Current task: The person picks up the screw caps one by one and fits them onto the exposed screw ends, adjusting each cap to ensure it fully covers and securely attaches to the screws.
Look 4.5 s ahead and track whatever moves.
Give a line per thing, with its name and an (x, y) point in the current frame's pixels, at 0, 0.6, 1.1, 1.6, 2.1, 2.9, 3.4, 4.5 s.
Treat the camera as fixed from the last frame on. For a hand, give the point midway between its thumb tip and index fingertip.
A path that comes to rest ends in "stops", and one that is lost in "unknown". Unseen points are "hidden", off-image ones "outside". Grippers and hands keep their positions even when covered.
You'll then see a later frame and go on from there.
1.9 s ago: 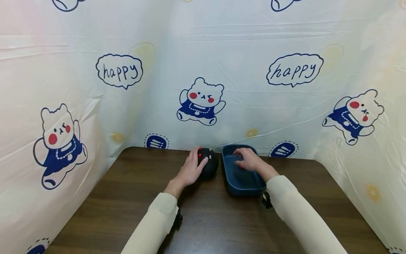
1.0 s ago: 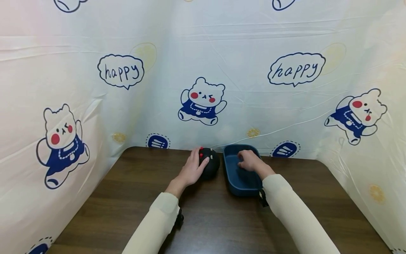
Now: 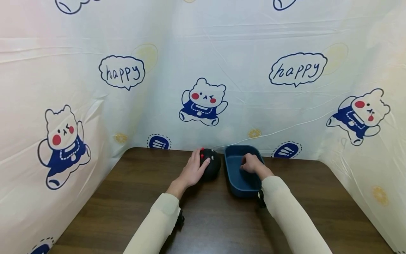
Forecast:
small red screw cap: hidden hidden (241, 167) (240, 166) (238, 163) (235, 160) (231, 155) (223, 150)
right hand: (235, 166) (236, 167) (235, 167) (234, 163) (233, 161) (230, 157) (226, 155) (217, 148)

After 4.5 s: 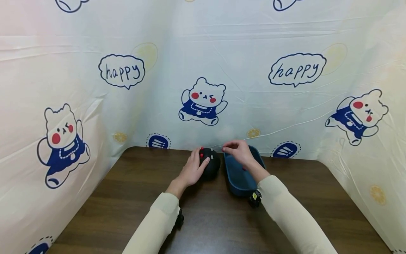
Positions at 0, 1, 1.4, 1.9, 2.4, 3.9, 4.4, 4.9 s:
small red screw cap: (223, 150) (216, 146) (214, 146) (213, 147) stops
right hand: (217, 148) (210, 145) (208, 146) (207, 146) (205, 148) (219, 151) (225, 154) (230, 159)

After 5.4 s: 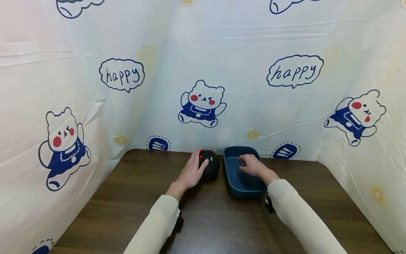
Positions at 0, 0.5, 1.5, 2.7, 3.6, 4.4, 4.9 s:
small red screw cap: hidden hidden hidden (240, 172) (237, 165) (232, 160) (227, 156)
right hand: (232, 164) (235, 166) (235, 167) (235, 171) (231, 163) (225, 159) (221, 155)

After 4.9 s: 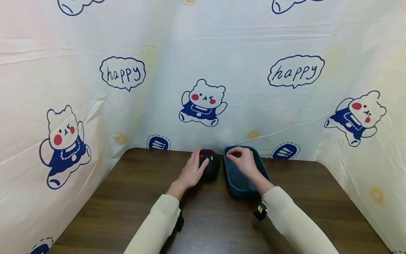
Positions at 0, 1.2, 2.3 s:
small red screw cap: (227, 156) (213, 155) (212, 156)
right hand: (221, 155) (207, 154) (205, 156)

